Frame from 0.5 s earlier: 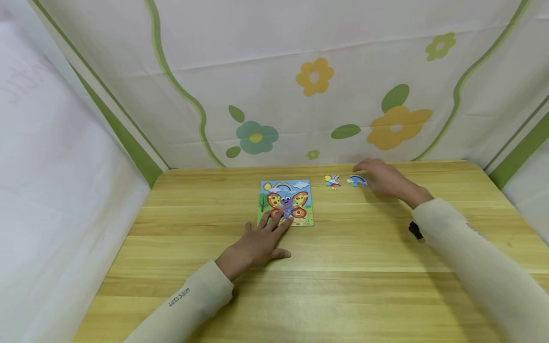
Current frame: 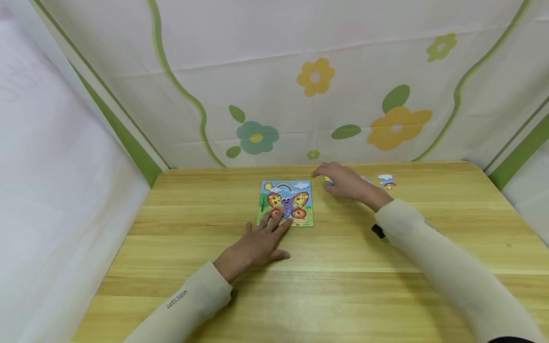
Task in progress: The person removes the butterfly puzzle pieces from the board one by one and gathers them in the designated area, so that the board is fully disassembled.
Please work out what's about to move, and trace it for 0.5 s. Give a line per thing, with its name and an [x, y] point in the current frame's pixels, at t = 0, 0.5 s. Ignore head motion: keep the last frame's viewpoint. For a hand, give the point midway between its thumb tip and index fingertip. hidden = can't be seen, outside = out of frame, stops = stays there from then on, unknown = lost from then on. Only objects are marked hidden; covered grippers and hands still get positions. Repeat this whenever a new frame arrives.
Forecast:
right hand: [320, 181] [292, 190]

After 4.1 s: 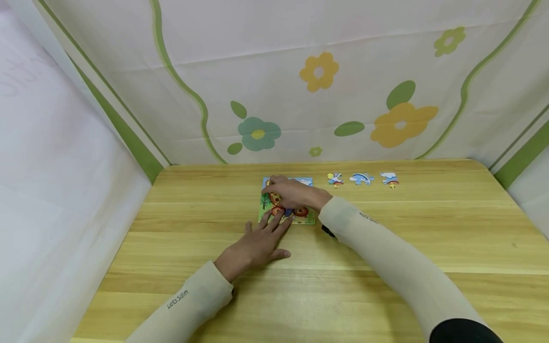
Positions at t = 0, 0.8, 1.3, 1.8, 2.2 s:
puzzle piece with tree and wing: [271, 198] [271, 198] [272, 198] [272, 196] [282, 191]
right hand: [270, 200] [270, 199] [271, 198] [272, 196] [279, 190]

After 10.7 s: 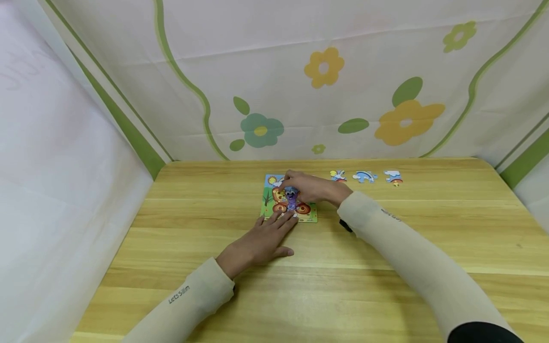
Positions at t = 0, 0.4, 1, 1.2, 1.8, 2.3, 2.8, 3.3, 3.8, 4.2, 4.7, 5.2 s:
puzzle piece with purple butterfly face: [291, 195] [291, 195] [291, 195] [291, 195] [292, 195] [295, 194] [307, 191] [329, 189] [354, 188] [368, 193] [370, 196] [371, 197]
right hand: [289, 195] [289, 195] [289, 195] [289, 195] [289, 195] [293, 193] [303, 189] [326, 186] [354, 184] [368, 189] stops

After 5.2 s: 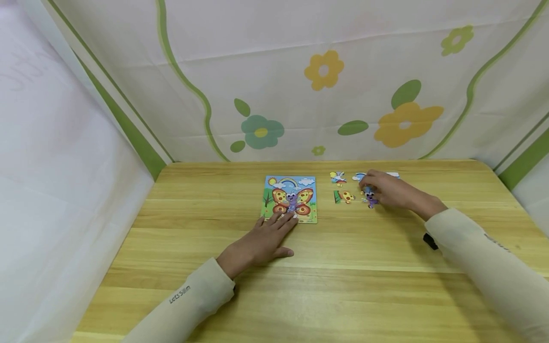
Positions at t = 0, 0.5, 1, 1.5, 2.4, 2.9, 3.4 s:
right hand: [368, 193] [369, 193] [370, 193] [358, 187] [303, 195] [298, 197] [297, 198]

